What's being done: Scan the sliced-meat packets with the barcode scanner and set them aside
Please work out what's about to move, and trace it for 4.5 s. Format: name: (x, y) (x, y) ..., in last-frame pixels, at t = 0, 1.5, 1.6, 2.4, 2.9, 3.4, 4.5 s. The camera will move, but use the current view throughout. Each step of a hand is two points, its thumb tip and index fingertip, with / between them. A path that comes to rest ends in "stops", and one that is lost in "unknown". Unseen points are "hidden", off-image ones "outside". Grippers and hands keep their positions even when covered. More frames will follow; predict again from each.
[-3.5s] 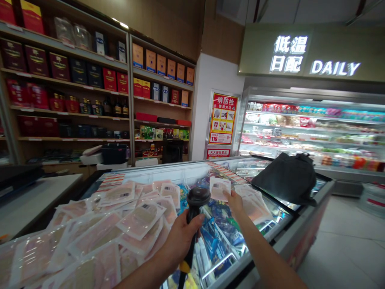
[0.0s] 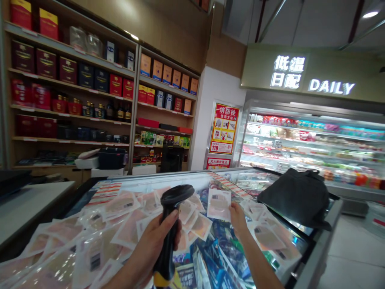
black and yellow barcode scanner: (171, 218) (151, 215) (148, 217) (160, 216) (174, 226) (185, 234) (199, 233)
sliced-meat packet: (219, 204) (259, 214) (259, 215) (263, 216) stops
sliced-meat packet: hidden hidden hidden (189, 205) (203, 206) (210, 208) (249, 214)
left hand: (180, 211)/(180, 227) (162, 208)/(160, 219) (159, 209)/(158, 219) (169, 211)/(167, 223) (183, 223)/(182, 236) (194, 233)/(190, 247) (208, 232)/(204, 245)
right hand: (231, 208)/(228, 206) (271, 217)/(267, 212) (271, 218)/(267, 213) (188, 207)/(197, 208) (213, 197)/(213, 197) (218, 197)/(218, 197) (253, 202)/(251, 200)

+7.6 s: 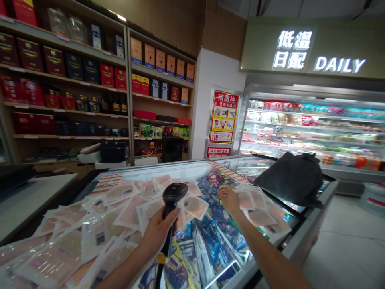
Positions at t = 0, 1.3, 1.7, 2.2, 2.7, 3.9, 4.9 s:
black and yellow barcode scanner: (171, 210) (187, 218) (192, 219) (178, 204) (145, 210) (158, 221) (186, 215)
sliced-meat packet: (195, 206) (209, 194) (212, 191) (236, 189) (249, 198) stops
sliced-meat packet: hidden hidden hidden (188, 210) (188, 210) (187, 206) (212, 189)
left hand: (180, 208)/(177, 218) (198, 218)/(194, 228) (202, 222)/(199, 231) (186, 201)/(183, 212) (156, 204)/(153, 215) (169, 218)/(167, 232) (196, 216)/(193, 226)
right hand: (220, 192)/(220, 190) (214, 190)/(215, 189) (218, 188)/(218, 187) (241, 187)/(241, 188) (257, 196)/(260, 195) (199, 194)/(198, 196) (222, 185)/(221, 187)

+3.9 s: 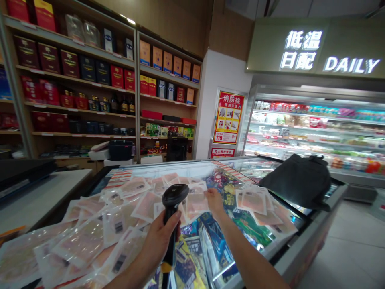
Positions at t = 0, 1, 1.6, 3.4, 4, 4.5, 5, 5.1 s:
black and yellow barcode scanner: (172, 213) (197, 208) (171, 195) (184, 198) (189, 203) (193, 206) (192, 206) (188, 202)
sliced-meat packet: (197, 201) (219, 187) (252, 195) (256, 196) stops
sliced-meat packet: hidden hidden hidden hidden (211, 189) (214, 187) (217, 184) (220, 183)
left hand: (182, 211)/(180, 223) (207, 210)/(203, 219) (180, 189)/(178, 198) (191, 198)/(189, 206) (197, 204)/(194, 213) (201, 207)/(198, 215) (200, 205)/(197, 216) (196, 202)/(193, 212)
right hand: (206, 192)/(205, 193) (228, 184)/(228, 186) (262, 190)/(261, 191) unknown

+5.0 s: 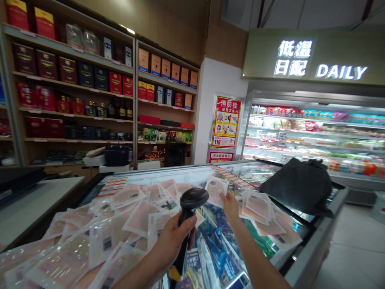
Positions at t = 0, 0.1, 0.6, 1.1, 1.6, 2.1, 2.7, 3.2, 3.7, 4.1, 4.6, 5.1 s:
black and yellow barcode scanner: (189, 217) (185, 213) (160, 204) (156, 208) (158, 208) (168, 208) (183, 212) (189, 217) (182, 211) (171, 206) (168, 207) (163, 204)
sliced-meat packet: (216, 191) (219, 190) (248, 197) (252, 200) (251, 200) (251, 200) (251, 200) (251, 200) (251, 200) hidden hidden hidden
sliced-meat packet: hidden hidden (189, 217) (189, 217) (189, 217) (188, 214) (208, 195) (212, 192) (217, 192) (236, 194) (234, 198) (234, 198)
left hand: (197, 216)/(194, 228) (194, 213)/(190, 224) (169, 197)/(168, 207) (166, 199)/(163, 210) (167, 200)/(165, 211) (177, 202)/(175, 213) (190, 211)/(188, 224) (198, 216)/(195, 227) (191, 210)/(189, 222) (179, 201)/(177, 212) (176, 200)/(174, 212) (172, 196)/(171, 208)
right hand: (222, 193)/(220, 193) (226, 192)/(224, 192) (255, 197)/(255, 198) (260, 200)/(263, 198) (201, 203)/(203, 202) (193, 215)/(196, 205) (214, 194)/(215, 193) (218, 194)/(219, 194) (224, 193)/(224, 193) (242, 193)/(244, 192) (229, 192)/(229, 190) (182, 197)/(191, 191)

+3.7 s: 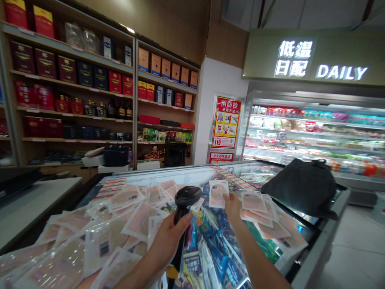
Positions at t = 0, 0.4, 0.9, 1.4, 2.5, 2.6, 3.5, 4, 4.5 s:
black and yellow barcode scanner: (183, 214) (171, 209) (168, 210) (163, 207) (190, 221) (190, 221) (173, 210) stops
sliced-meat packet: (219, 193) (238, 196) (238, 200) (238, 200) (238, 200) (238, 200) (238, 200) (238, 200) hidden
sliced-meat packet: hidden hidden (188, 194) (187, 193) (210, 190) (211, 190) (234, 195) (246, 197) (262, 210)
left hand: (193, 213)/(190, 226) (180, 203)/(178, 215) (177, 202)/(175, 215) (172, 198)/(171, 211) (199, 219)/(196, 232) (200, 219)/(196, 233) (183, 204)/(180, 218) (180, 202)/(178, 216) (181, 204)/(177, 217)
right hand: (225, 194)/(225, 194) (244, 195)/(246, 194) (231, 194)/(231, 191) (183, 198)/(192, 192) (216, 198)/(218, 196) (217, 198)/(219, 196) unknown

